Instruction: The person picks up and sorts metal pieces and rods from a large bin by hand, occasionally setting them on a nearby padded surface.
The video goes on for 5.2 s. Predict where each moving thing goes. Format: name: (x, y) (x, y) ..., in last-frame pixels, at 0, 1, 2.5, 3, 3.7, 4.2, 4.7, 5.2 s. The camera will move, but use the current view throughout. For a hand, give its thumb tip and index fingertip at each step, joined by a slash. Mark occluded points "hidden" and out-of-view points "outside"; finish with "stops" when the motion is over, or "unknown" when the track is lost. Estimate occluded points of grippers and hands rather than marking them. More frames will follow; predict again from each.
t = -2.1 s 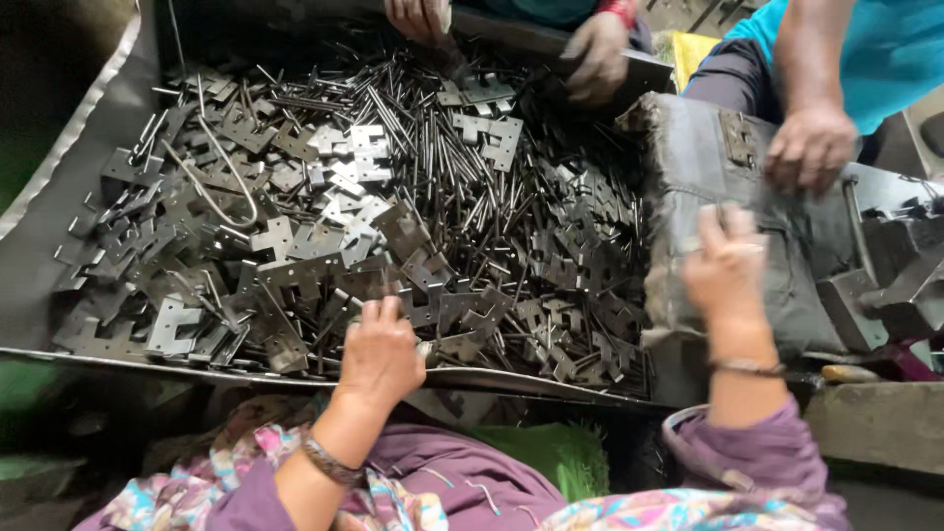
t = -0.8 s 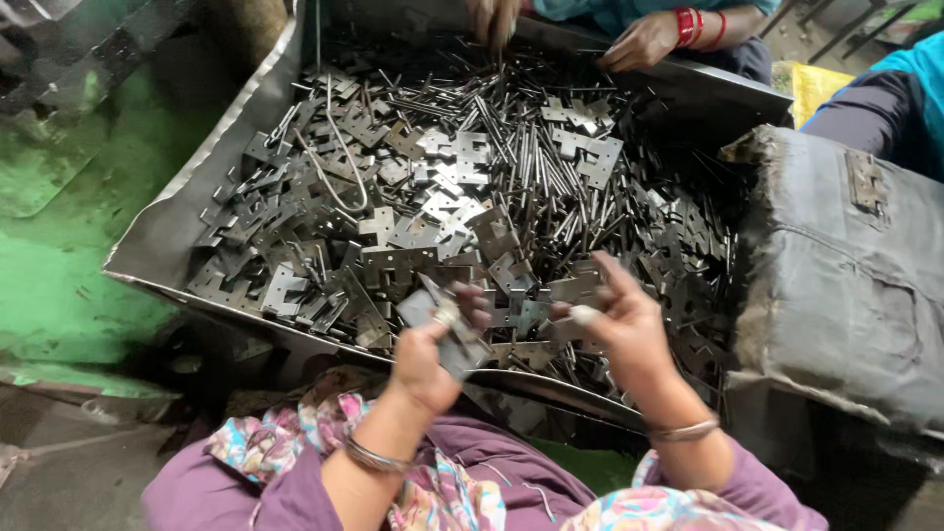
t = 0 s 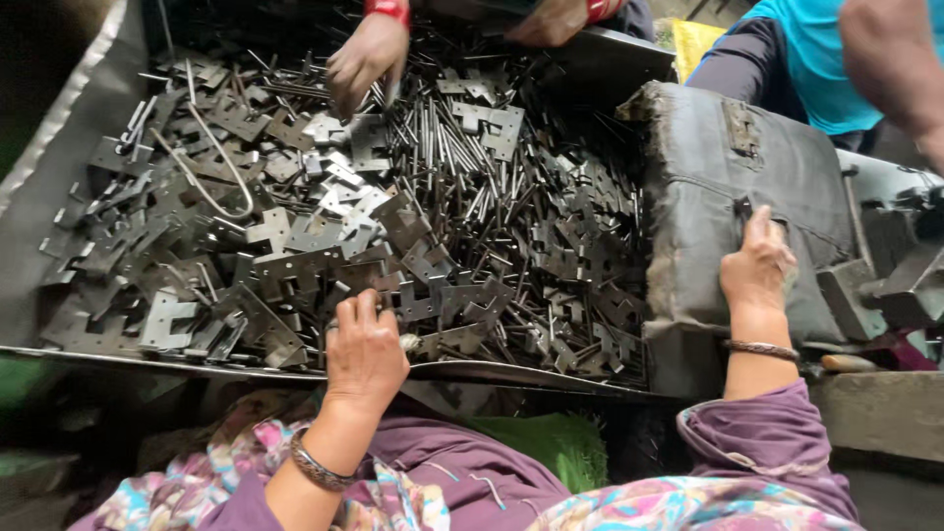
steel hinge leaf: (369, 283) (340, 297) (442, 304) (782, 200) (758, 257) hidden hidden hidden
steel hinge leaf: hidden (577, 269) (459, 305) (785, 203) (765, 262) hidden hidden hidden
steel hinge leaf: hidden hidden hidden (345, 262) (356, 322) (236, 308) (361, 317) (369, 323)
steel hinge leaf: hidden hidden hidden hidden hidden (613, 317) (475, 202) (516, 248)
left hand: (389, 333)/(386, 320) (347, 299)/(342, 290) (448, 321)/(447, 305) (346, 308)/(353, 265) (352, 318)/(360, 311) (279, 325)/(248, 279) (346, 329)/(344, 328) (351, 336)/(348, 335)
right hand: (752, 246)/(774, 204) (563, 309)/(575, 287) (477, 360)/(454, 319) (788, 238)/(811, 203) (591, 311)/(602, 273) (611, 307)/(610, 288) (488, 179)/(490, 175) (531, 247)/(531, 230)

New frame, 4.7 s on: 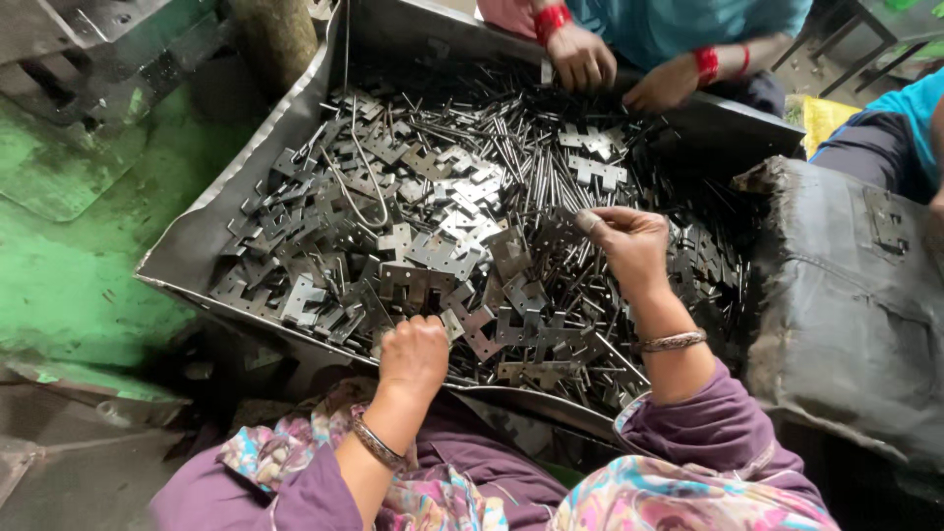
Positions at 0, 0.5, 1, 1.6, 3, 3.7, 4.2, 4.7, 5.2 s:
steel hinge leaf: (447, 324) (451, 332) (385, 318) (465, 368) (872, 324) hidden hidden hidden hidden
steel hinge leaf: (561, 236) (592, 284) (656, 296) (476, 373) (881, 330) hidden hidden hidden hidden
steel hinge leaf: hidden hidden hidden hidden (390, 290) (461, 342) (471, 335) (772, 276) (867, 323)
steel hinge leaf: hidden hidden hidden hidden hidden (603, 264) (480, 330) (775, 271) (872, 326)
left hand: (431, 334)/(430, 332) (434, 341)/(431, 340) (393, 315)/(393, 301) (459, 339)/(490, 324) (406, 276)/(404, 265) (437, 340)/(439, 338) (457, 318)/(487, 301) (400, 271)/(377, 242) (440, 275)/(455, 258)
right hand: (581, 214)/(582, 211) (611, 282)/(612, 267) (674, 274)/(665, 271) (572, 376)/(557, 368) (585, 272)/(604, 233) (633, 255)/(627, 238) (507, 368)/(483, 314) (799, 287)/(797, 257) (723, 295)/(712, 287)

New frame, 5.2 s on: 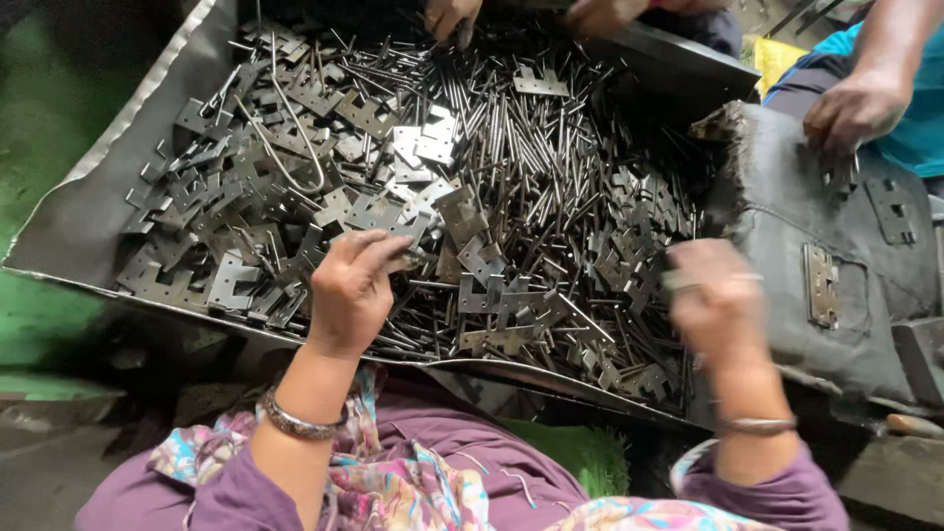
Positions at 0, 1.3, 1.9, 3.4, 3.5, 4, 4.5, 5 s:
steel hinge leaf: (386, 229) (337, 271) (435, 366) (816, 290) (816, 290) (816, 290) hidden hidden
steel hinge leaf: hidden (536, 288) (459, 348) (839, 290) (839, 290) (839, 290) hidden hidden
steel hinge leaf: hidden hidden hidden (334, 284) (282, 286) (418, 302) (351, 284) (462, 288)
steel hinge leaf: hidden hidden hidden hidden hidden (617, 265) (579, 271) (473, 286)
left hand: (386, 254)/(401, 235) (360, 245)/(358, 223) (418, 316)/(454, 314) (297, 264)/(307, 247) (247, 251)/(264, 219) (403, 306)/(405, 285) (391, 286)/(392, 269) (475, 321)/(466, 286)
right hand: (687, 270)/(676, 262) (552, 320)/(548, 293) (488, 356)/(447, 353) (600, 280)/(614, 243) (595, 280)/(613, 239) (615, 269)/(620, 249) (594, 281)/(591, 230) (498, 342)/(469, 285)

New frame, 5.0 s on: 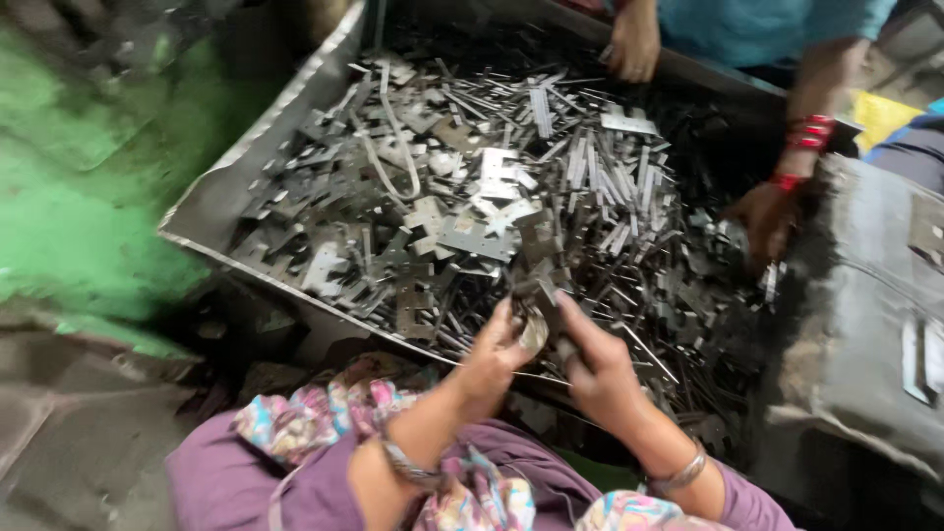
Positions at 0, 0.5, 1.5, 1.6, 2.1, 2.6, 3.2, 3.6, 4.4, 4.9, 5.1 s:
steel hinge leaf: (534, 302) (885, 291) (919, 380) hidden hidden hidden hidden hidden hidden hidden hidden
steel hinge leaf: (544, 302) (892, 297) (925, 383) hidden hidden hidden hidden hidden hidden hidden hidden
steel hinge leaf: hidden (458, 293) (490, 301) (497, 317) (490, 325) (510, 329) outside outside outside hidden hidden
steel hinge leaf: hidden hidden (686, 322) (681, 326) (687, 317) (532, 338) outside outside outside hidden hidden
steel hinge leaf: hidden hidden hidden hidden hidden hidden (497, 238) (530, 267) (461, 328) (460, 327) (459, 317)
steel hinge leaf: hidden hidden hidden hidden hidden hidden hidden (684, 406) (652, 399) (658, 321) (619, 248)
left hand: (543, 335)/(534, 302) (410, 311)/(436, 271) (464, 310)/(468, 304) (467, 315)/(471, 314) (456, 332)/(469, 321) (504, 319)/(518, 303) (473, 271)/(478, 257) (480, 259)/(492, 250) (434, 327)/(442, 319) (436, 341)/(436, 325) (433, 332)/(439, 321)
right hand: (561, 359)/(541, 301) (886, 341)/(919, 293) (699, 333)/(697, 321) (684, 337)/(679, 323) (664, 340)/(666, 295) (541, 368)/(542, 316) outside (677, 396)/(678, 362) (659, 434)/(655, 396) (659, 329)/(650, 312) (634, 246)/(625, 236)

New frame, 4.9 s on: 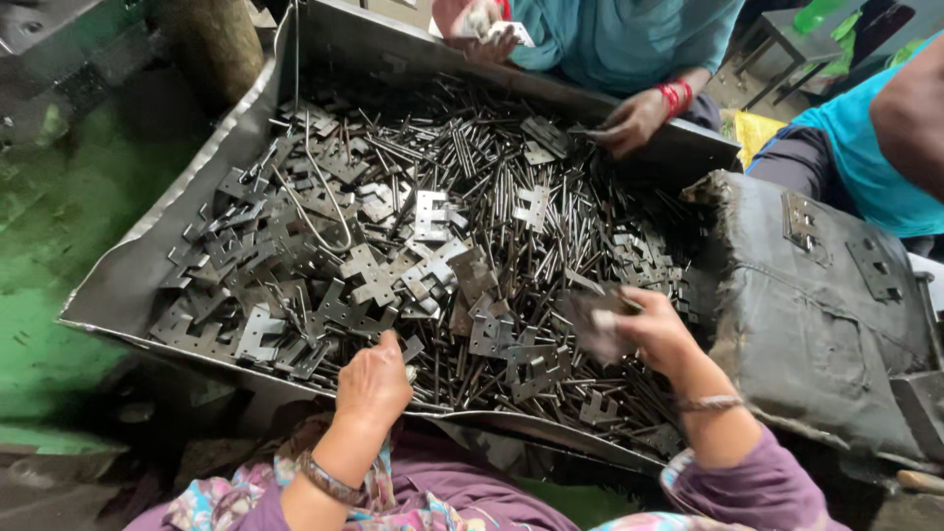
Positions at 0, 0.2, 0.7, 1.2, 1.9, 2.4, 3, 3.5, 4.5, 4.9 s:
steel hinge leaf: (409, 351) (405, 341) (408, 367) (443, 357) (626, 308) (708, 330) (816, 360) hidden hidden hidden
steel hinge leaf: (593, 317) (548, 255) (420, 375) (449, 360) (629, 313) (711, 334) (819, 361) hidden hidden hidden
steel hinge leaf: hidden hidden hidden hidden hidden (357, 299) (377, 336) (224, 331) (572, 307) (828, 317)
steel hinge leaf: hidden hidden hidden hidden hidden hidden (415, 270) (348, 261) (577, 310) (836, 320)
left hand: (389, 369)/(387, 353) (384, 360)/(388, 349) (429, 358)/(442, 334) (445, 340)/(477, 341) (345, 318)/(329, 297) (350, 294)/(343, 262) (356, 341)/(367, 334) (220, 301)/(239, 295) (456, 335)/(466, 298) (429, 307)/(430, 302)
right hand: (597, 325)/(588, 310) (563, 251)/(555, 242) (558, 354)/(546, 327) (479, 416)/(450, 357) (635, 337)/(617, 316) (805, 329)/(832, 304) (433, 327)/(407, 281) (391, 309)/(365, 291) (597, 320)/(584, 291) (819, 354)/(841, 313)

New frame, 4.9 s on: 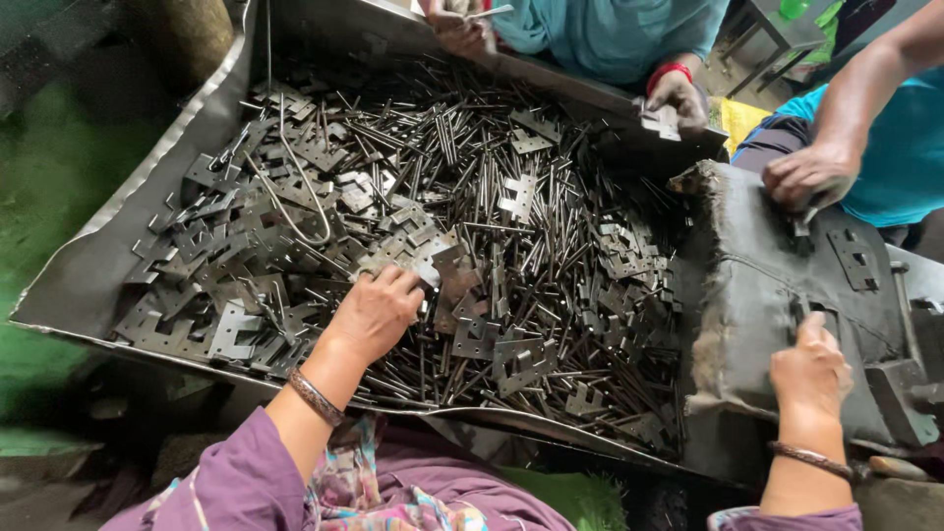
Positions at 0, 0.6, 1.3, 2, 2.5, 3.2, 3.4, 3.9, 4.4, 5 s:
steel hinge leaf: (808, 313) (802, 349) (802, 349) hidden hidden hidden hidden hidden hidden hidden
steel hinge leaf: (816, 316) (812, 351) (812, 351) hidden hidden hidden hidden hidden hidden hidden
steel hinge leaf: (413, 273) (329, 268) (367, 331) (508, 336) (797, 312) (801, 337) (801, 337) (801, 337) hidden hidden
steel hinge leaf: hidden (504, 317) (610, 319) (523, 332) (807, 313) (810, 339) (810, 339) (810, 339) hidden hidden
steel hinge leaf: hidden hidden hidden hidden (471, 347) (360, 296) (424, 340) (340, 336) (463, 349) (799, 296)
steel hinge leaf: hidden hidden hidden hidden hidden (610, 301) (619, 296) (642, 308) (473, 355) (807, 300)
left hand: (407, 304)/(408, 300) (354, 280)/(355, 264) (380, 335)/(372, 323) (502, 367)/(489, 319) (441, 375)/(467, 359) (384, 297)/(400, 286) (411, 355)/(405, 339) (375, 328)/(379, 309) (458, 335)/(489, 326) (482, 363)/(486, 340)
right hand: (797, 349)/(820, 307) (503, 319)/(500, 295) (623, 302)/(626, 285) (545, 361)/(541, 313) (789, 338)/(803, 304) (615, 326)/(608, 301) (619, 326)/(605, 304) (635, 295)/(628, 281) (477, 379)/(473, 323) (804, 320)/(823, 286)

